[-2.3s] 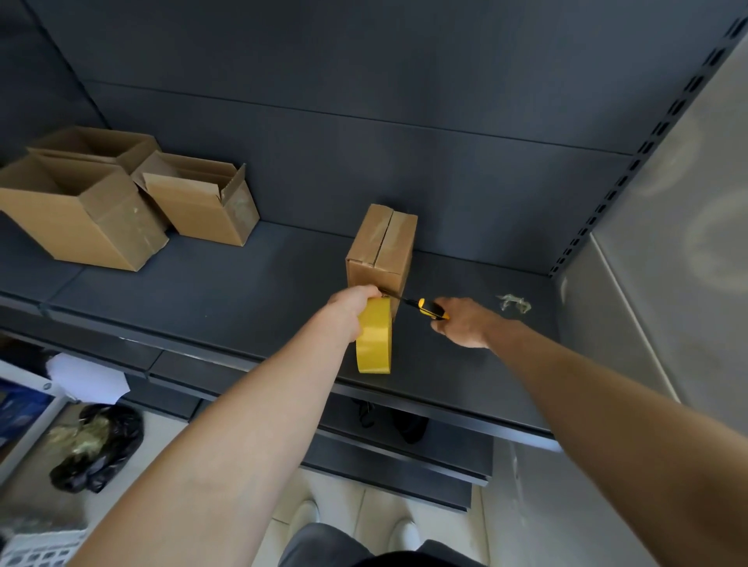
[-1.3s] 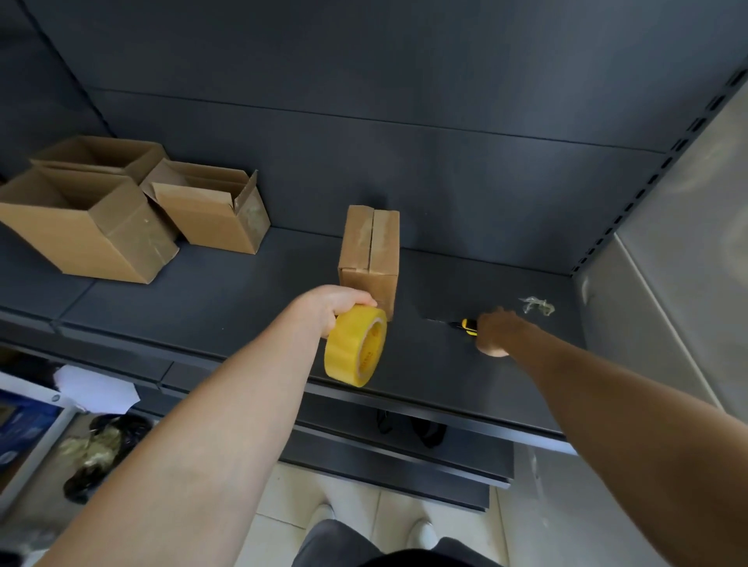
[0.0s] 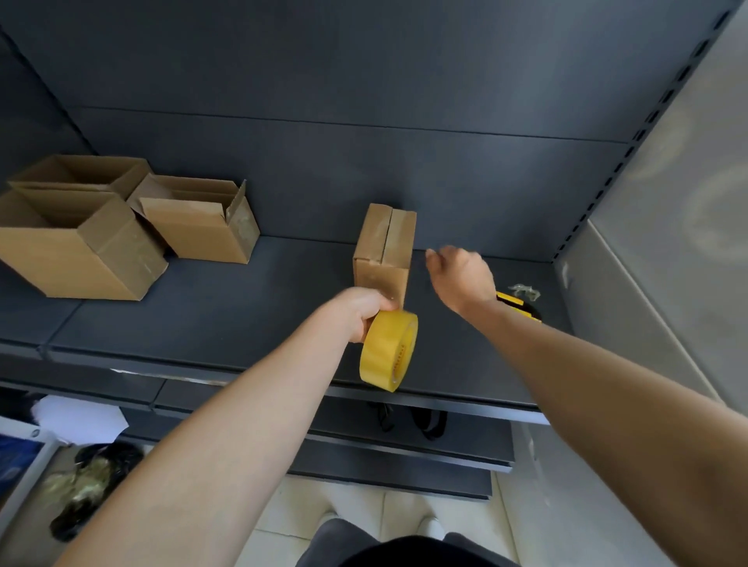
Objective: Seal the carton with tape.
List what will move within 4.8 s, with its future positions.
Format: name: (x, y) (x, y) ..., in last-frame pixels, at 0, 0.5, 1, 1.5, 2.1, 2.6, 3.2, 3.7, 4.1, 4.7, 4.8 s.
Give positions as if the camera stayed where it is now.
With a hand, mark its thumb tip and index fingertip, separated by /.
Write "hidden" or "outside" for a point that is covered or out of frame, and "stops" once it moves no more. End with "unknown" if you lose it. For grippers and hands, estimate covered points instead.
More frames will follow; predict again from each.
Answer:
small taped brown carton: (385, 251) (385, 251) (385, 251) (385, 251) (376, 254) (372, 261) (369, 269) (367, 252) (355, 261) (296, 272) (277, 275)
yellow tape roll: (389, 350) (489, 312) (493, 294) (488, 282) (475, 341) (475, 338) (475, 338) (475, 338) (475, 338) hidden hidden
left hand: (399, 308)/(398, 309) (499, 289)/(500, 288) (494, 273)/(464, 273) (471, 264)/(445, 264) (371, 244)/(363, 254) (363, 248)/(344, 261) (329, 245)/(329, 259) (332, 232)/(332, 235) (304, 275)/(310, 253) (220, 245)/(221, 257) (187, 247)/(195, 260)
right hand: (433, 252)/(439, 276) (515, 284)/(511, 290) (520, 259)/(515, 273) (510, 246)/(505, 265) (449, 319)/(464, 328) (383, 211)/(397, 202) (389, 226)/(398, 235) (408, 195)/(406, 231) (377, 254)/(377, 250) (301, 251)/(311, 257) (275, 250)/(289, 258)

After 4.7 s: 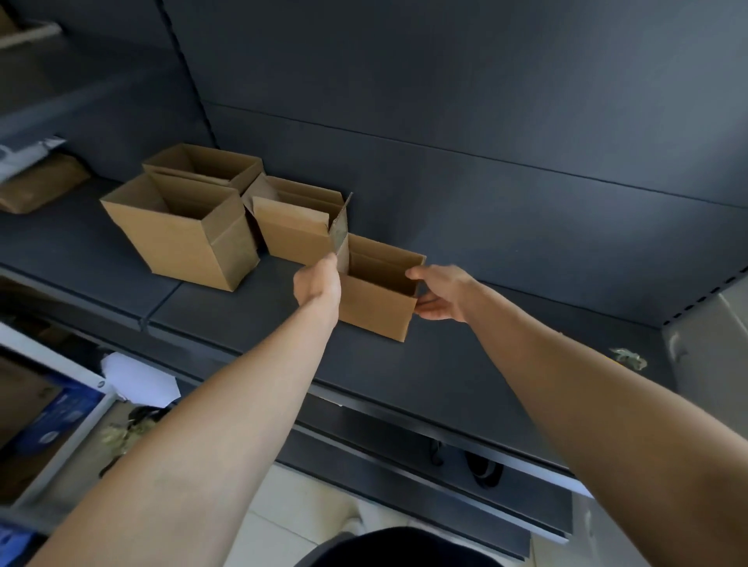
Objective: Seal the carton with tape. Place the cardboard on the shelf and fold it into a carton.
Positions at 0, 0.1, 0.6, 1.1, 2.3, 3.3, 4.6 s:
small taped brown carton: (376, 288) (355, 287) (286, 261) stops
left hand: (328, 257)/(324, 268) (298, 254)/(299, 267) (236, 243)/(240, 250) (248, 239)/(252, 228) unknown
right hand: (406, 277)/(413, 284) (381, 272)/(390, 280) (299, 259)/(308, 257) (323, 247)/(324, 244) outside outside outside

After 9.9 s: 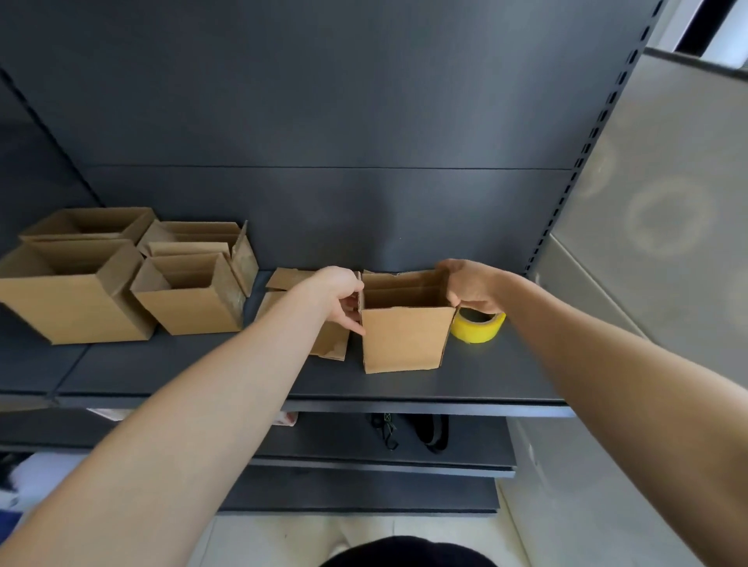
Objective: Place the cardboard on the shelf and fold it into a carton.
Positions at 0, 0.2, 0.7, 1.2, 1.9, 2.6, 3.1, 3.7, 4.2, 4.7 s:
plain brown folding carton: (406, 323) (412, 321) (416, 318) (418, 317) (421, 316) (418, 315) (418, 314) (418, 315) stops
left hand: (363, 292)/(359, 289) (373, 286)/(367, 288) (387, 291)/(373, 286) (390, 297)/(368, 281) (387, 289)/(380, 269) (383, 303)/(396, 276) (400, 294)/(398, 274) (407, 302)/(399, 278) (405, 308)/(391, 280) (411, 304)/(402, 297)
right hand: (461, 304)/(435, 269) (464, 307)/(437, 270) (450, 270)/(438, 274) (445, 266)/(446, 270) (446, 261)/(446, 273) (464, 292)/(447, 279) (436, 296)/(435, 284) (452, 296)/(440, 284) (439, 285)/(435, 285) (440, 288)/(439, 282)

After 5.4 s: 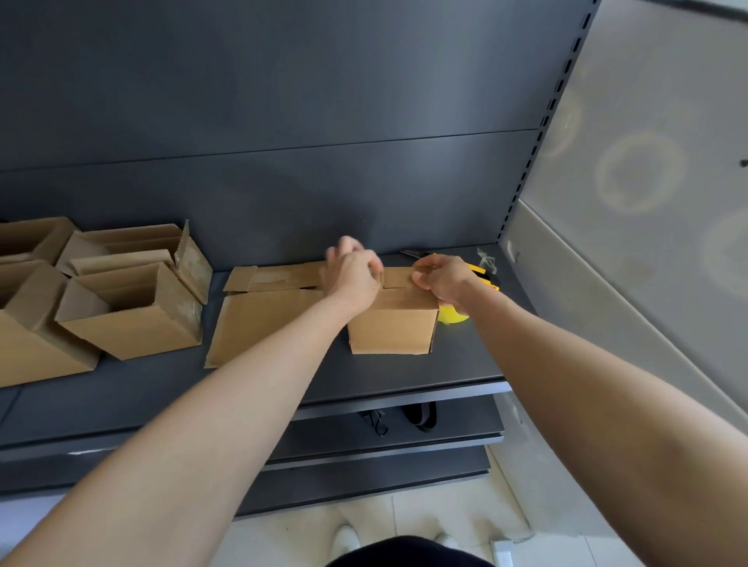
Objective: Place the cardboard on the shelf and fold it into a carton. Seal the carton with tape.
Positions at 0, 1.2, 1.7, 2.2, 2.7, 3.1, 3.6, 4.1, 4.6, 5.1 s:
yellow tape roll: (451, 311) (466, 241) (415, 256) (415, 255) (447, 266) (416, 269) (416, 268) (399, 273) (399, 272) (394, 270)
left hand: (368, 277)/(381, 277) (394, 281)/(405, 277) (370, 225)/(377, 247) (375, 240)/(371, 254) (374, 248)/(381, 259) (338, 259)/(344, 263) (338, 270)/(342, 263) (322, 286)/(329, 283) (351, 290)/(352, 303) (371, 273)/(379, 267)
right hand: (411, 271)/(410, 265) (465, 214)/(458, 217) (403, 225)/(406, 230) (388, 223)/(407, 235) (407, 235)/(430, 242) (374, 252)/(378, 242) (373, 246)/(398, 241) (348, 257)/(363, 245) (348, 256)/(365, 254) (356, 255)/(372, 258)

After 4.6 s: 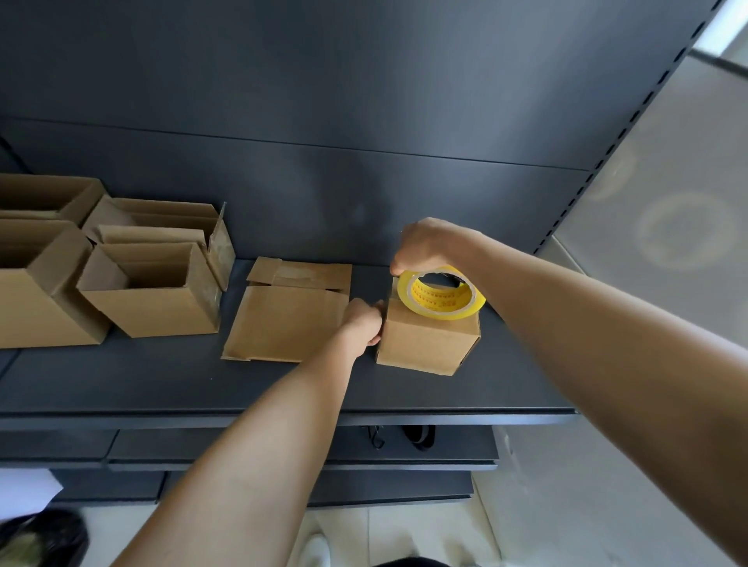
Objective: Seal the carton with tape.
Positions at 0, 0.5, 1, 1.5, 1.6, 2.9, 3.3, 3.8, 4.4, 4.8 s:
yellow tape roll: (442, 291) (445, 290) (461, 285) (525, 295) (557, 304) (521, 340) (504, 344) (490, 356) (478, 362) (454, 350)
plain brown folding carton: (427, 331) (431, 331) (439, 332) (444, 326) (449, 323) (445, 322) (435, 313) (434, 307) (436, 293) (425, 284)
left hand: (382, 300)/(379, 313) (409, 287)/(420, 283) (403, 283)/(422, 284) (403, 282)/(424, 283) (405, 282)/(426, 283) (454, 280)/(428, 274) (460, 289)/(433, 267) (467, 289)/(439, 277) (457, 300)/(435, 263) (439, 304)/(427, 258)
right hand: (394, 268)/(412, 268) (403, 267)/(420, 273) (425, 250)/(448, 260) (478, 273)/(510, 271) (491, 286)/(533, 283) (476, 310)/(504, 314) (484, 329)/(494, 327) (459, 327)/(474, 330) (453, 346)/(464, 351) (461, 364)/(449, 350)

